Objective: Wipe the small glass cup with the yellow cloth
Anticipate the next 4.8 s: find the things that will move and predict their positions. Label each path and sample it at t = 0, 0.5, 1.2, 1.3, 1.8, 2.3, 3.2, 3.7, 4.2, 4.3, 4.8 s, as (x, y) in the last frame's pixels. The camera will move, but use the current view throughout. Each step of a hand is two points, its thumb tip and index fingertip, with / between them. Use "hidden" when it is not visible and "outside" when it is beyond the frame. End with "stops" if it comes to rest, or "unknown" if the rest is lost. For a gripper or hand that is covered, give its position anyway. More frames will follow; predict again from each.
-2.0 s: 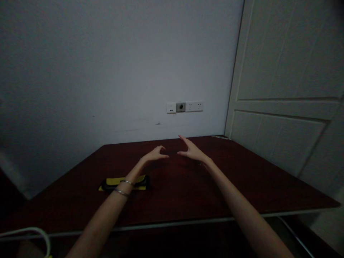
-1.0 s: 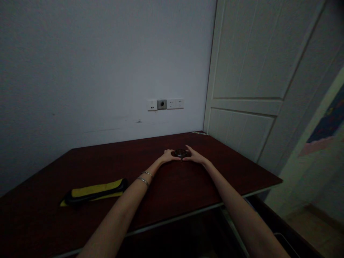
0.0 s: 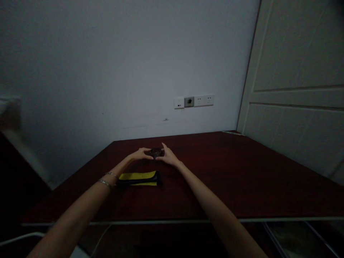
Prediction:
small glass cup: (156, 153) (141, 162) (143, 162) (143, 162) (141, 163) (141, 163) (141, 163) (141, 163) (141, 162) (141, 162) (144, 160)
yellow and black cloth: (139, 178) (139, 178) (139, 178) (139, 178) (134, 181) (140, 170) (142, 165) (142, 165) (142, 166) (142, 165) (144, 164)
left hand: (152, 159)/(155, 152) (139, 169)/(142, 162) (139, 170)/(143, 162) (138, 170)/(141, 161) (120, 180)/(121, 178) (120, 172)/(121, 170) (131, 166)/(133, 163) (134, 161)/(137, 158) (133, 155)/(138, 158) (133, 155)/(138, 157) (136, 154)/(140, 155)
right hand: (156, 160)/(162, 142) (142, 169)/(148, 150) (143, 170)/(149, 152) (144, 169)/(149, 153) (151, 175)/(154, 175) (159, 172)/(156, 169) (157, 158)/(155, 155) (152, 155)/(149, 154) (150, 152)/(148, 153) (150, 152)/(148, 153) (154, 152)/(151, 152)

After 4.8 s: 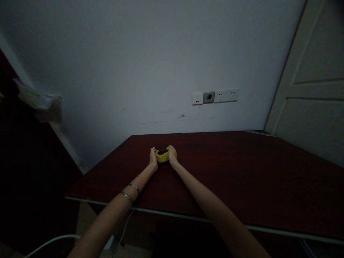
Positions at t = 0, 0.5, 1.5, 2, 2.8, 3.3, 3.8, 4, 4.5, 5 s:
small glass cup: (162, 154) (192, 149) (200, 153) (197, 154) (196, 155) (196, 155) hidden hidden hidden (197, 154)
yellow and black cloth: (163, 158) (191, 154) (198, 158) (195, 158) (195, 159) (195, 159) (194, 155) (198, 153) (201, 147) (213, 142)
left hand: (154, 148)/(158, 149) (184, 141)/(187, 144) (191, 143)/(194, 147) (189, 144)/(192, 147) (185, 149)/(188, 152) (178, 151)/(180, 149) (198, 164)/(193, 153) (198, 157)/(196, 148) (194, 142)/(191, 133) (197, 160)/(188, 147)
right hand: (171, 148)/(167, 147) (202, 144)/(197, 142) (209, 147)/(204, 148) (206, 147)/(201, 147) (205, 150)/(204, 146) (204, 162)/(201, 156) (199, 154)/(200, 154) (199, 149)/(201, 150) (203, 145)/(200, 140) (211, 138)/(210, 137)

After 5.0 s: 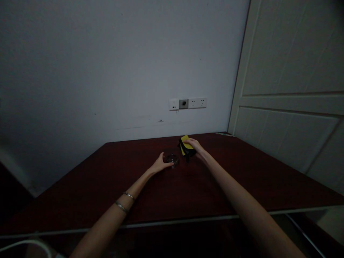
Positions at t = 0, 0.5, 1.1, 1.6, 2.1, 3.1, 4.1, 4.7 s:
yellow and black cloth: (187, 145) (172, 154) (174, 156) (173, 156) (174, 155) (179, 153) (169, 146) (173, 154)
left hand: (172, 164)/(165, 152) (176, 166)/(171, 154) (176, 166)/(171, 157) (176, 166)/(171, 157) (176, 166)/(170, 156) (177, 166)/(171, 157) (167, 142)/(167, 139) (169, 152)/(178, 152)
right hand: (184, 142)/(183, 141) (174, 156)/(170, 154) (181, 159)/(173, 158) (177, 156)/(173, 159) (176, 156)/(176, 157) (183, 155)/(176, 156) (173, 147)/(174, 146) (173, 167)/(176, 147)

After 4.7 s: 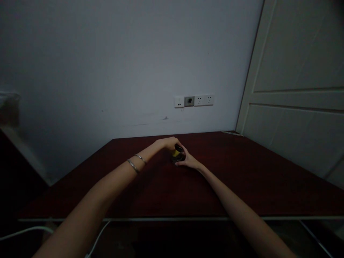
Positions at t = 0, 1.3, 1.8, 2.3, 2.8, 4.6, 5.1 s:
yellow and black cloth: (177, 152) (172, 157) (175, 140) (185, 136) (178, 151) (180, 154) (187, 145)
left hand: (173, 149)/(182, 149) (177, 158)/(177, 154) (178, 139)/(174, 140) unknown
right hand: (177, 164)/(181, 145) (176, 163)/(180, 149) (179, 154)/(180, 143) (183, 136)/(184, 132) (182, 151)/(176, 151) (177, 156)/(180, 157) (186, 148)/(187, 153)

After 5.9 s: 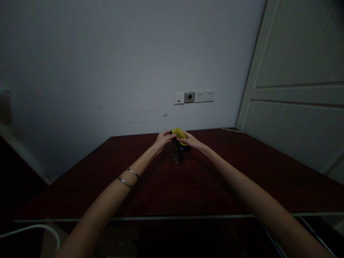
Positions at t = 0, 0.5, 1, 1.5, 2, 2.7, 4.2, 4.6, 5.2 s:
yellow and black cloth: (180, 138) (174, 140) (173, 153) (173, 152) (173, 153) (170, 153) (184, 143) (176, 153) (176, 153)
left hand: (176, 135)/(176, 133) (171, 140)/(177, 140) (172, 157)/(179, 154) (174, 159)/(177, 160) (168, 157)/(175, 156) (172, 156)/(176, 153) (170, 160)/(168, 146) (176, 164)/(175, 148) (175, 164)/(174, 151)
right hand: (177, 139)/(175, 134) (178, 159)/(181, 141) (175, 163)/(179, 144) (175, 163)/(178, 145) (176, 163)/(178, 150) (175, 163)/(177, 150) (187, 146)/(181, 141) (178, 153)/(174, 153) (177, 153)/(177, 154)

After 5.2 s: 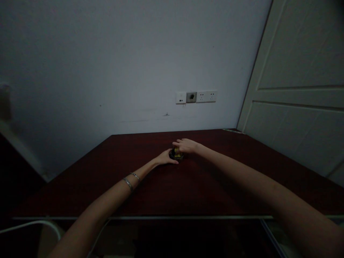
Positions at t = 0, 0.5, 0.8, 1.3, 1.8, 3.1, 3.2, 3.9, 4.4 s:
yellow and black cloth: (178, 153) (180, 153) (182, 154) (187, 141) (183, 139) (174, 150) (174, 148) (175, 152) (175, 154)
left hand: (178, 163)/(176, 151) (179, 163)/(177, 151) (178, 163)/(177, 151) (179, 165)/(176, 147) (181, 137)/(180, 132) (176, 153)/(176, 156) (176, 154)/(176, 157) (170, 154)/(178, 152) (175, 157)/(176, 157)
right hand: (180, 152)/(179, 153) (179, 155)/(177, 153) (181, 157)/(181, 156) (188, 145)/(182, 138) (181, 142)/(182, 137) (177, 164)/(178, 148) (177, 164)/(178, 149) stops

